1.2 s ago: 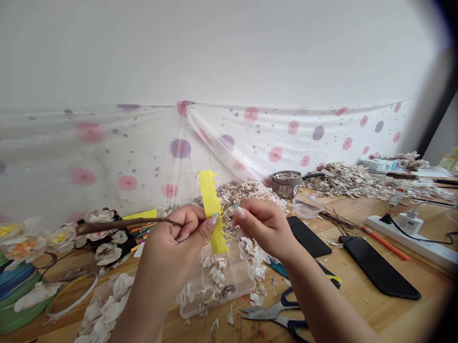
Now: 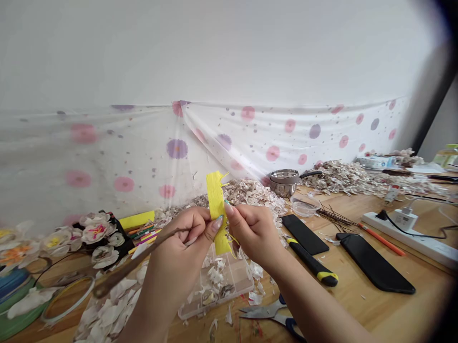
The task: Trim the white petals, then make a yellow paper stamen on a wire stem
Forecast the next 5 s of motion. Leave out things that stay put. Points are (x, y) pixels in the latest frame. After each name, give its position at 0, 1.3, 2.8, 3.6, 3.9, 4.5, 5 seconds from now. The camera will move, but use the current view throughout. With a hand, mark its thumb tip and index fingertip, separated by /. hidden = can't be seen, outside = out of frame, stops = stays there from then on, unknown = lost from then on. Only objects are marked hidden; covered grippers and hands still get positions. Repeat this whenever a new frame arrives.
fringed yellow paper strip: (217, 212) (202, 200) (194, 202) (198, 201) (201, 202) (199, 200) (188, 198)
brown wire stem: (169, 234) (185, 220) (189, 211) (193, 216) (196, 219) (193, 218) (179, 213)
left hand: (214, 219)/(188, 243) (207, 220)/(184, 235) (211, 223)/(185, 235) (212, 223)/(189, 238) (213, 224)/(191, 237) (211, 224)/(187, 238) (203, 217)/(181, 237)
right hand: (225, 206)/(241, 236) (221, 214)/(229, 226) (220, 215)/(223, 225) (219, 212)/(231, 225) (219, 212)/(235, 230) (218, 214)/(225, 219) (221, 237)/(230, 216)

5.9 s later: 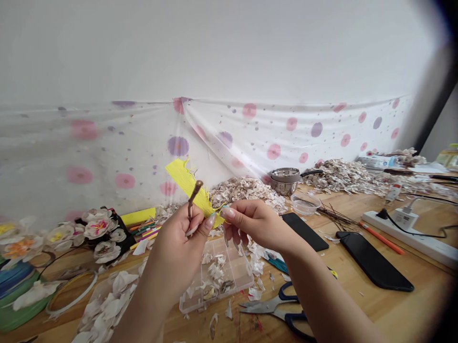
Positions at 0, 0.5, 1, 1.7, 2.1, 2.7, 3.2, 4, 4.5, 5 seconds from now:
fringed yellow paper strip: (195, 192) (193, 191) (197, 194) (183, 192) (185, 194) (205, 200) (202, 200) (206, 204) (211, 208) (213, 209)
brown wire stem: (190, 210) (190, 210) (194, 214) (175, 211) (171, 207) (195, 218) (175, 208) (155, 222) (164, 223) (162, 218)
left hand: (209, 218)/(187, 232) (208, 218)/(188, 232) (211, 218)/(191, 233) (206, 211)/(179, 231) (204, 209)/(176, 230) (212, 221)/(189, 231) (208, 213)/(179, 227) (204, 211)/(173, 233) (208, 215)/(178, 234) (212, 214)/(181, 234)
right hand: (220, 211)/(226, 235) (221, 208)/(228, 223) (225, 203)/(241, 228) (231, 192)/(221, 214) (211, 210)/(208, 212) (208, 216)/(203, 227) (217, 209)/(214, 211) (219, 207)/(216, 208) (215, 213)/(214, 210) (216, 211)/(218, 210)

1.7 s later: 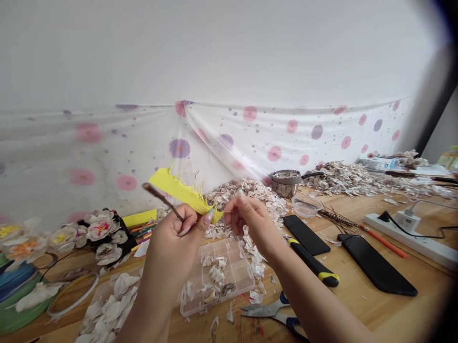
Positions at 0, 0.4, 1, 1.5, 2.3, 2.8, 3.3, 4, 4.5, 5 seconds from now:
fringed yellow paper strip: (186, 194) (187, 197) (207, 203) (205, 202) (208, 207) (213, 211) (215, 212) (223, 217) (219, 222) (224, 231)
brown wire stem: (177, 213) (174, 209) (197, 220) (178, 211) (158, 225) (167, 225) (165, 220) (170, 221) (165, 223) (186, 230)
left hand: (208, 214)/(181, 233) (206, 211)/(179, 233) (213, 224)/(191, 234) (210, 215)/(181, 229) (206, 213)/(176, 235) (210, 217)/(181, 236) (214, 216)/(184, 236) (213, 220)/(184, 236) (211, 214)/(185, 236) (217, 219)/(191, 239)
right hand: (233, 195)/(223, 217) (213, 212)/(210, 215) (210, 218)/(205, 229) (219, 211)/(215, 213) (221, 209)/(218, 211) (217, 215)/(216, 212) (218, 213)/(220, 213) (226, 205)/(228, 209) (225, 207)/(226, 212) (221, 215)/(228, 222)

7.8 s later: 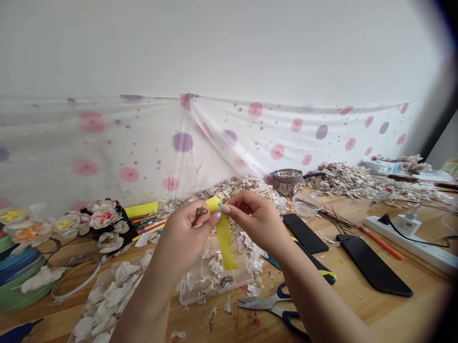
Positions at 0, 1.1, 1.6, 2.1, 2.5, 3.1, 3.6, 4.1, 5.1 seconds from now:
fringed yellow paper strip: (223, 227) (224, 230) (225, 233) (223, 234) (222, 234) (222, 235) (223, 236) (222, 236) (221, 240)
brown wire stem: (198, 212) (200, 212) (203, 217) (199, 216) (199, 218) (205, 218) (207, 218) (205, 218) (192, 225)
left hand: (216, 212)/(195, 226) (218, 215)/(196, 226) (221, 217)/(198, 227) (217, 217)/(194, 228) (217, 216)/(194, 228) (217, 218)/(196, 228) (219, 220)/(199, 228) (218, 219)/(196, 229) (214, 220)/(190, 235)
right hand: (221, 206)/(229, 215) (230, 209)/(237, 217) (232, 206)/(245, 220) (228, 215)/(231, 217) (226, 215)/(233, 218) (225, 224)/(232, 221) (229, 214)/(237, 223) (229, 213)/(235, 225) (229, 217)/(232, 230)

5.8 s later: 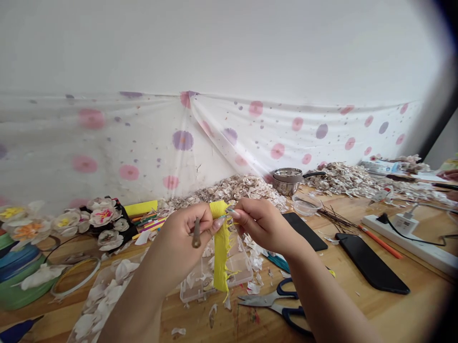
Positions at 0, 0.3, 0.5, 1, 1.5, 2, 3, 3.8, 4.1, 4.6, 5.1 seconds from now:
right hand: (230, 212)/(239, 227) (228, 211)/(234, 223) (227, 212)/(234, 221) (229, 213)/(234, 219) (230, 212)/(237, 226) (231, 205)/(247, 234) (229, 208)/(247, 230) (227, 212)/(244, 233) (228, 208)/(247, 231) (227, 215)/(236, 226) (230, 209)/(239, 226)

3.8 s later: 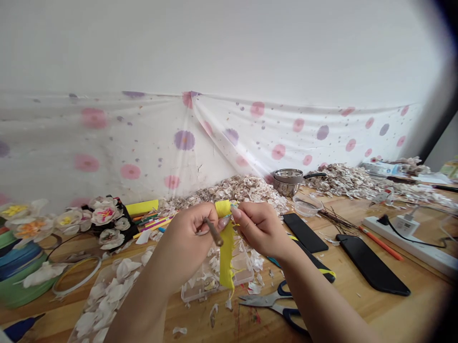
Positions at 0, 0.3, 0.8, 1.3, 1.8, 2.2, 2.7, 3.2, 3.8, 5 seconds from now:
fringed yellow paper strip: (227, 240) (227, 239) (225, 238) (224, 235) (231, 227) (239, 218) (267, 207) (272, 204) (256, 216) (257, 226)
brown wire stem: (209, 224) (208, 224) (202, 223) (207, 220) (200, 206) (199, 200) (223, 208) (220, 213) (165, 271) hidden
left hand: (222, 218)/(197, 232) (222, 218)/(197, 232) (220, 216)/(195, 230) (218, 215)/(195, 230) (222, 211)/(197, 222) (219, 202)/(199, 215) (227, 207)/(220, 227) (227, 210)/(220, 230) (242, 210)/(239, 208) (251, 219)/(243, 235)
right hand: (230, 212)/(247, 232) (231, 208)/(250, 231) (230, 215)/(239, 226) (234, 209)/(241, 226) (221, 209)/(224, 209) (229, 198)/(232, 206) (249, 199)/(256, 200) (258, 190)/(259, 187) (246, 204)/(247, 205) (247, 225)/(247, 224)

